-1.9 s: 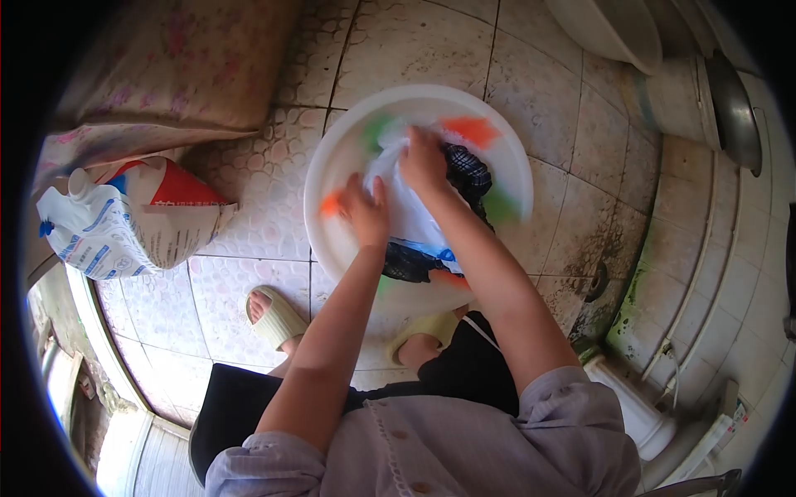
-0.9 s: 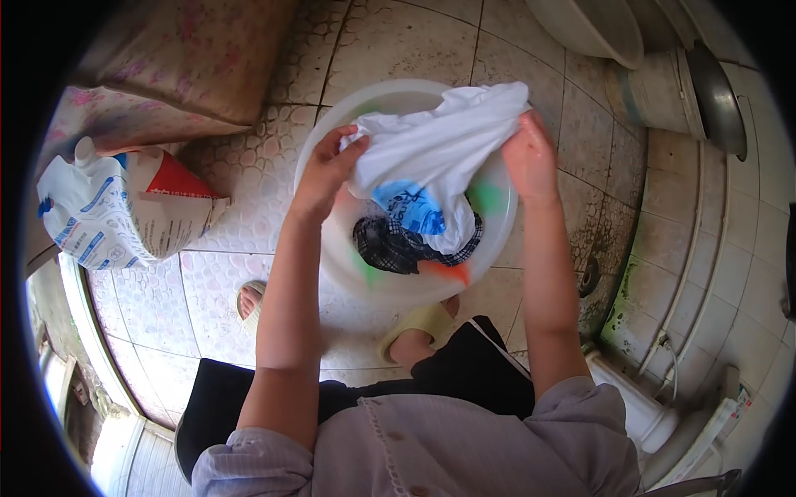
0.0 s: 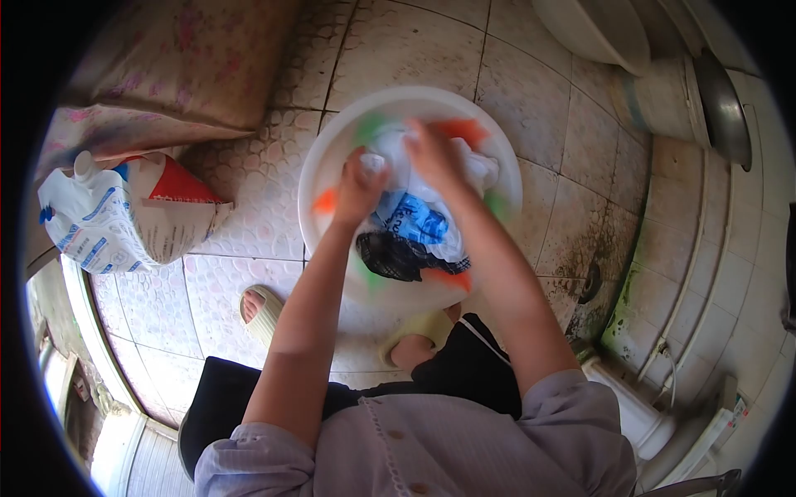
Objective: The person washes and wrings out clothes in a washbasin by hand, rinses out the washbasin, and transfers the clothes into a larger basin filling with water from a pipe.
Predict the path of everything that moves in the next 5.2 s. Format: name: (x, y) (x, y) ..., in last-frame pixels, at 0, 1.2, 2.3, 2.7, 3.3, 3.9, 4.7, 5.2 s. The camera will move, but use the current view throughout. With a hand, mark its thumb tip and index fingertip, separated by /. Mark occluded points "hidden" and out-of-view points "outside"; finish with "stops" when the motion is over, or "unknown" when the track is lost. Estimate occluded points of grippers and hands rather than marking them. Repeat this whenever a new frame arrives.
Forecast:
white garment with blue print: (418, 199) (416, 188) (427, 210) (425, 209) (433, 212) (400, 204) (407, 195) (406, 194)
left hand: (384, 169)/(362, 149) (362, 168)/(347, 160) (383, 230)/(389, 233) (423, 273)/(427, 268) (436, 231)/(417, 211) (377, 167)/(364, 148) (368, 139)/(381, 144) (384, 148)/(398, 154)
right hand: (404, 140)/(410, 125) (372, 177)/(374, 161) (437, 171)/(439, 164) (485, 185)/(485, 181) (461, 175)/(456, 167) (437, 208)/(444, 200) (449, 175)/(446, 174) (478, 169)/(480, 160)

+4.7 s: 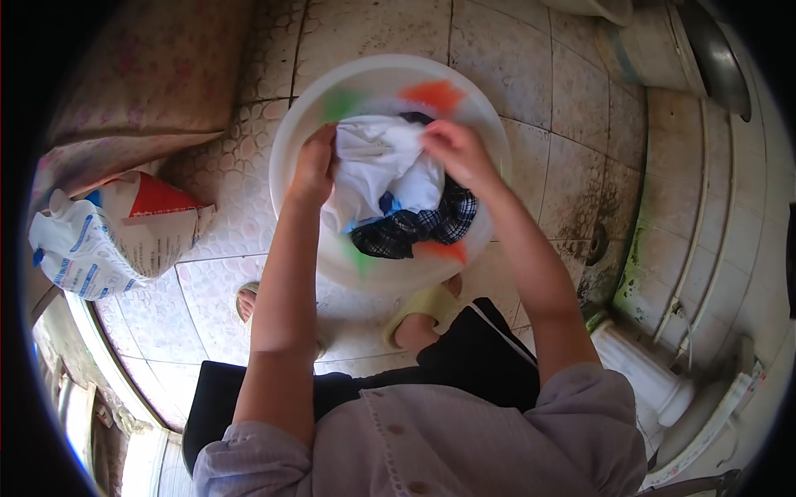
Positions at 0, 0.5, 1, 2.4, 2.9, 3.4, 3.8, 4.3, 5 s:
white garment with blue print: (381, 168) (381, 167) (381, 171) (375, 176) (389, 179) (364, 188) (376, 184) (375, 171) (345, 147)
left hand: (332, 117)/(346, 120) (349, 123)/(366, 127) (350, 120)/(373, 123) (345, 132)/(338, 143) (363, 122)/(370, 129) (352, 138)/(354, 149) (362, 132)/(373, 141) (369, 135)/(379, 137) (314, 118)/(338, 113)
right hand: (422, 141)/(420, 140) (453, 130)/(453, 120) (418, 157)/(420, 152) (363, 128)/(374, 128) (366, 100)/(377, 113) (326, 124)/(338, 129) (358, 112)/(362, 116) (384, 82)/(380, 99) (318, 154)/(331, 125)

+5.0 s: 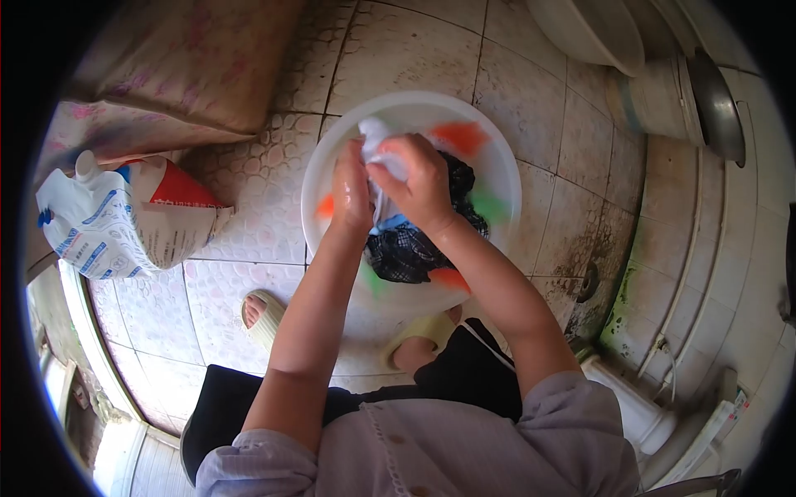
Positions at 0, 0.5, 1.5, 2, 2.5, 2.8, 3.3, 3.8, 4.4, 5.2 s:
white garment with blue print: (383, 174) (369, 188) (429, 193) (476, 202) (666, 51) (629, 40) hidden hidden hidden hidden
dark plaid garment: (417, 242) (417, 242) (417, 242) (417, 242) (417, 242) (417, 242) (439, 222) (425, 198) (434, 183) (443, 188)
left hand: (360, 143)/(380, 141) (341, 164)/(384, 166) (412, 164)/(441, 166) (467, 175)/(448, 187) (408, 181)/(404, 181) (375, 195)/(368, 190) (387, 176)/(408, 174) (384, 167)/(402, 173) (390, 197)/(368, 189) (387, 205)/(348, 192)
right hand: (366, 179)/(382, 153) (369, 200)/(375, 174) (418, 218)/(446, 173) (493, 197)/(475, 189) (691, 107)/(676, 80) (513, 150)/(508, 140) (394, 210)/(408, 192) (390, 190)/(399, 177) (452, 172)/(473, 166) (452, 197)/(467, 183)

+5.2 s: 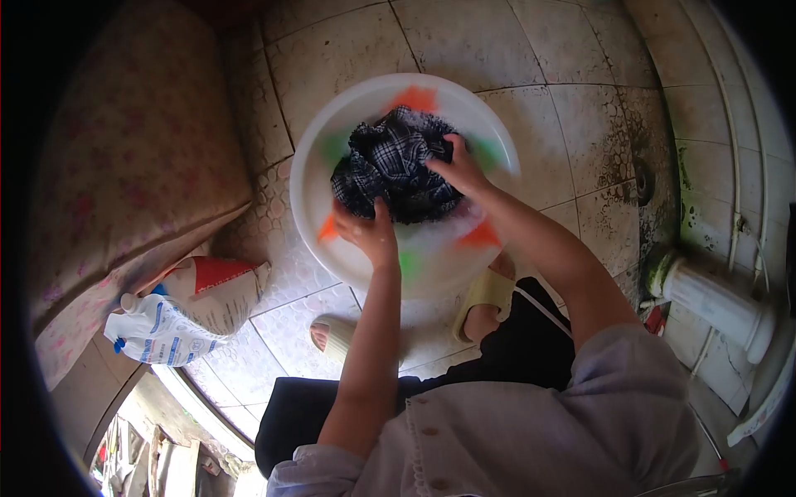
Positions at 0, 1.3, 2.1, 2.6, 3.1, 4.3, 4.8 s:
dark plaid garment: (396, 168) (404, 210) (347, 156) (369, 150) (376, 155) (405, 168) (423, 163)
left hand: (372, 203)/(335, 209) (332, 184)/(351, 175) (355, 160)/(370, 154) (335, 178)/(344, 176) (351, 167)/(368, 152) (325, 162)/(349, 144) (376, 178)/(398, 152)
right hand: (434, 162)/(445, 142) (452, 176)/(439, 160) (353, 147)/(369, 138) (355, 166)/(349, 156) (356, 147)/(368, 144) (392, 194)/(384, 176) (379, 224)/(373, 202)

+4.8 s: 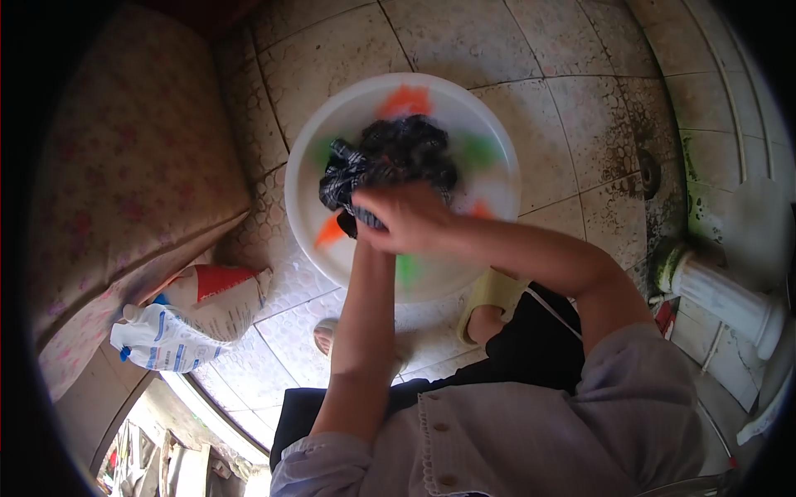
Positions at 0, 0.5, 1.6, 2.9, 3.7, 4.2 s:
dark plaid garment: (388, 168) (380, 169) (389, 172) (346, 197) (356, 141) (366, 176)
left hand: (366, 182)/(387, 154) (355, 180)/(376, 159) (332, 195)/(352, 184) (366, 181)/(384, 171) (304, 173)/(361, 174) (359, 193)/(377, 193)
right hand: (370, 229)/(363, 207) (358, 198)/(368, 190) (427, 178)/(423, 165) (373, 166)/(380, 164) (403, 142)/(392, 135) (394, 178)/(395, 146)

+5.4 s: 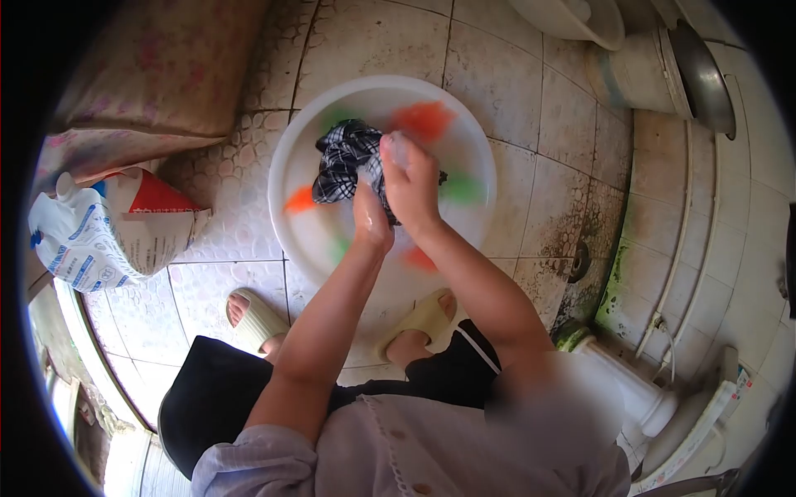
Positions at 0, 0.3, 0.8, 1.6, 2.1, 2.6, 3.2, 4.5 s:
dark plaid garment: (361, 168) (381, 158) (377, 149) (377, 166) stops
left hand: (371, 166)/(390, 158) (354, 141)/(392, 141) (323, 177)/(367, 169) (375, 195)/(371, 202) (386, 194)/(403, 193) (367, 210)/(364, 217) (388, 204)/(407, 206) (377, 197)/(395, 188)
right hand: (382, 147)/(387, 152) (452, 126)/(426, 128) (439, 145)/(428, 142) (403, 205)/(409, 195) (380, 206)/(391, 211) (391, 199)/(400, 198) (406, 180)/(412, 184) (377, 201)/(379, 202)

